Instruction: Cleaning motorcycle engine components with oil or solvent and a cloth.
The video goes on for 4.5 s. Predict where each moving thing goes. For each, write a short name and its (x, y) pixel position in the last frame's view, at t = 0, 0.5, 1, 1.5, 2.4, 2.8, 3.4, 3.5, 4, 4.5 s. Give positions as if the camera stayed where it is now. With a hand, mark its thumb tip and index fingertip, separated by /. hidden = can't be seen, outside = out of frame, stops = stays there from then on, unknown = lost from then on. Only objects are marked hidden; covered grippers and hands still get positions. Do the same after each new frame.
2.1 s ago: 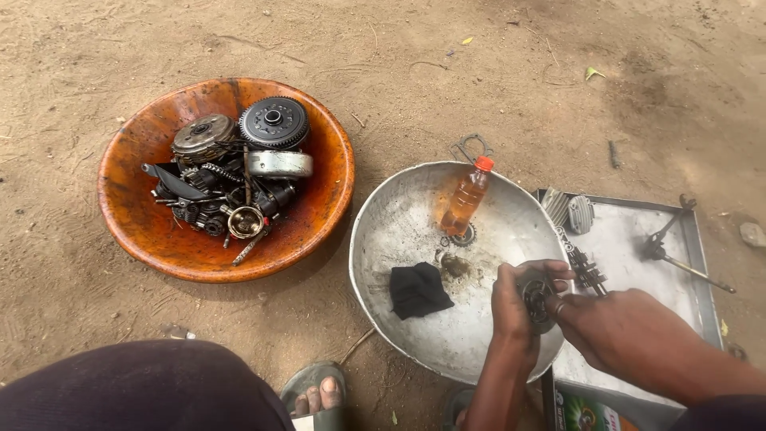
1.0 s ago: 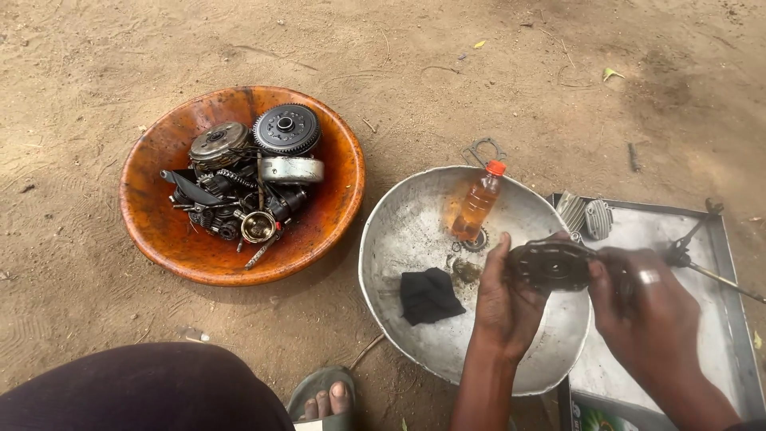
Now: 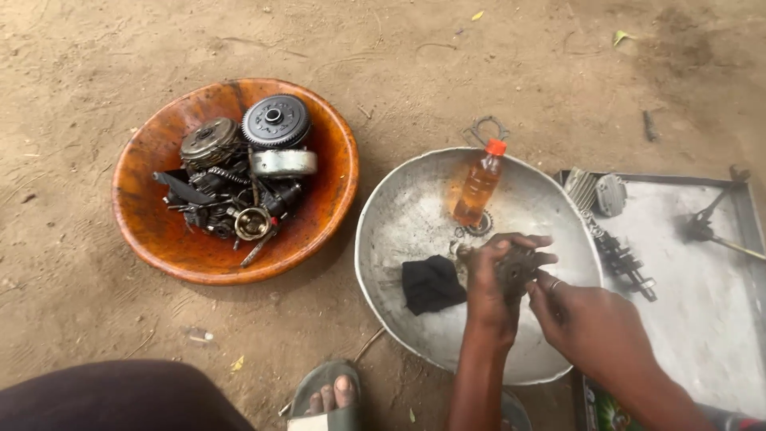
round metal engine cover: (515, 271) (521, 269) (447, 246) (383, 238) (442, 237) (430, 239) (413, 241) (409, 246) (456, 244) (464, 258)
black cloth: (432, 285) (432, 285) (432, 285) (416, 273) (495, 257) (459, 266) (435, 278) (440, 278) (463, 273) (473, 298)
thin metal hand tool: hidden hidden (518, 287) (475, 251) stops
left hand: (499, 242)/(524, 242) (523, 251)/(546, 256) (432, 229)/(452, 231) (362, 212)/(388, 217) (468, 223)/(461, 238) (452, 303)/(431, 303) (402, 203)/(422, 223) (383, 208)/(422, 217) (432, 226)/(474, 220) (438, 229)/(488, 223)
right hand: (528, 293)/(537, 286) (525, 303)/(555, 311) (524, 295)/(539, 304) (423, 276)/(424, 266) (544, 280)/(517, 285) (479, 275)/(480, 254) (458, 263)/(451, 250) (454, 269)/(446, 250) (453, 273)/(448, 254) (461, 298)/(457, 275)

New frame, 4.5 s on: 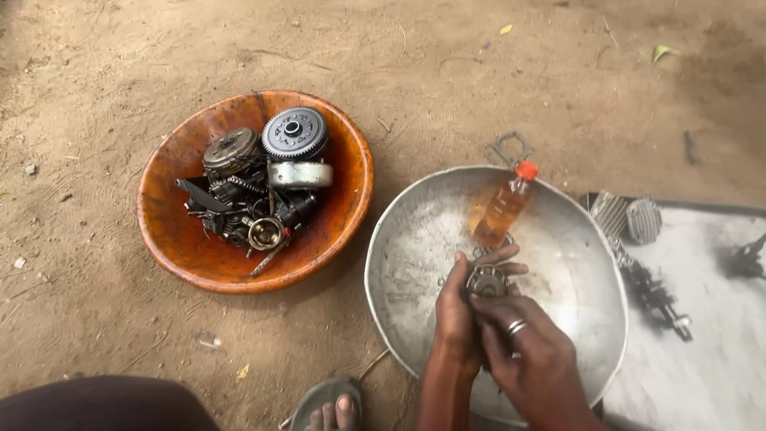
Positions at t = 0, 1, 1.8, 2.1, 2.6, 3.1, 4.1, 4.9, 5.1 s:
round metal engine cover: (487, 285) (476, 279) (478, 281) (391, 266) (440, 268) (466, 282) (498, 287) stops
black cloth: (493, 335) (497, 336) (496, 329) (447, 261) (439, 258) stops
plastic bottle of amber liquid with red cap: (504, 208) (504, 208) (504, 208) (504, 208) (508, 208) (564, 331) (599, 358) (625, 363) (627, 367)
left hand: (460, 253)/(514, 249) (422, 263)/(479, 258) (428, 271)/(492, 262) (337, 263)/(382, 233) (444, 244)/(449, 232) (443, 246)/(474, 257) (485, 258)/(519, 259) (491, 262)/(523, 264) (494, 263)/(525, 267)
right hand: (483, 330)/(478, 304) (503, 336)/(497, 309) (500, 328)/(498, 314) (466, 218)/(465, 201) (487, 212)/(510, 205) (542, 348)/(546, 308) (579, 373)/(587, 343) (605, 385)/(616, 342) (608, 386)/(615, 344)

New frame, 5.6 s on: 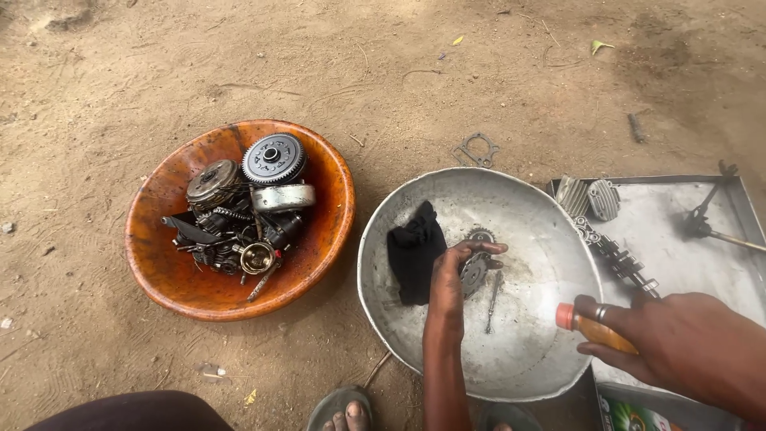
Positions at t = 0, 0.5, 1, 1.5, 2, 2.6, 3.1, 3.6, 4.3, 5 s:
round metal engine cover: (474, 273) (479, 275) (480, 278) (486, 277) (485, 262) (476, 260) (471, 264) (471, 272) (474, 269) (477, 266)
plastic bottle of amber liquid with red cap: (606, 333) (624, 326) (622, 315) (613, 332) (603, 346) (589, 366) (600, 358) (605, 347) (613, 360) (607, 355)
left hand: (463, 250)/(496, 248) (467, 246)/(500, 249) (471, 246)/(502, 253) (481, 247)/(502, 249) (432, 243)/(479, 234) (467, 244)/(491, 242) (459, 243)/(485, 243) (450, 245)/(482, 247) (457, 241)/(493, 247) (488, 272)/(480, 244)
right hand: (591, 356)/(597, 325) (603, 351)/(609, 318) (603, 337)/(596, 293) (596, 355)/(588, 311) (586, 359)/(564, 309) (573, 368)/(550, 328) (583, 367)/(572, 344) (589, 363)/(564, 323) (594, 373)/(570, 332) (591, 375)/(560, 318)

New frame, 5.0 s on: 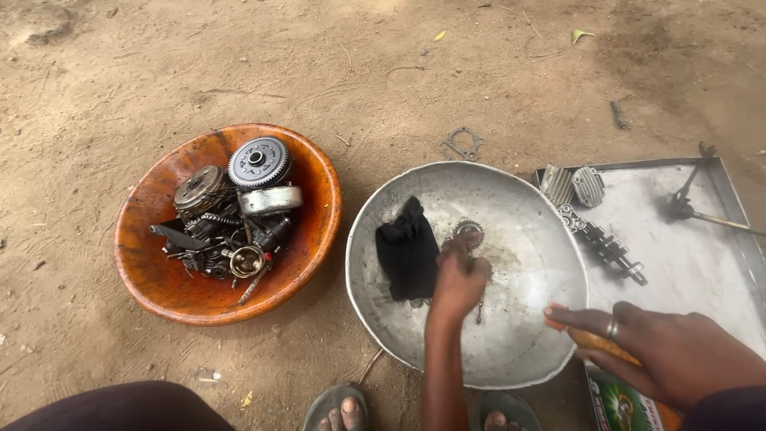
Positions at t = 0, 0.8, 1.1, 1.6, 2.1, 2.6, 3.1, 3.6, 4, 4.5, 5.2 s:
round metal engine cover: (469, 259) (480, 255) (469, 245) (448, 241) (451, 260) (464, 255) (462, 244) (468, 244) (471, 244) (469, 240) (514, 212)
plastic bottle of amber liquid with red cap: (597, 341) (595, 306) (611, 322) (615, 327) (596, 349) (599, 345) (599, 337) (606, 332) (601, 332) (611, 332) (672, 306)
left hand: (480, 264)/(472, 236) (483, 252)/(475, 240) (462, 233)/(452, 228) (440, 229)/(445, 217) (446, 222)/(466, 234) (481, 252)/(460, 237) (465, 231)/(450, 219) (471, 249)/(469, 230) (479, 253)/(482, 235) (470, 240)/(447, 223) (519, 216)/(500, 190)
right hand: (586, 362)/(553, 306) (581, 327)/(553, 289) (593, 339)/(569, 300) (595, 339)/(568, 298) (581, 360)/(547, 318) (581, 351)/(554, 314) (574, 339)/(553, 305) (586, 339)/(563, 298) (584, 340)/(560, 301) (593, 343)/(568, 306) (650, 318)/(673, 261)

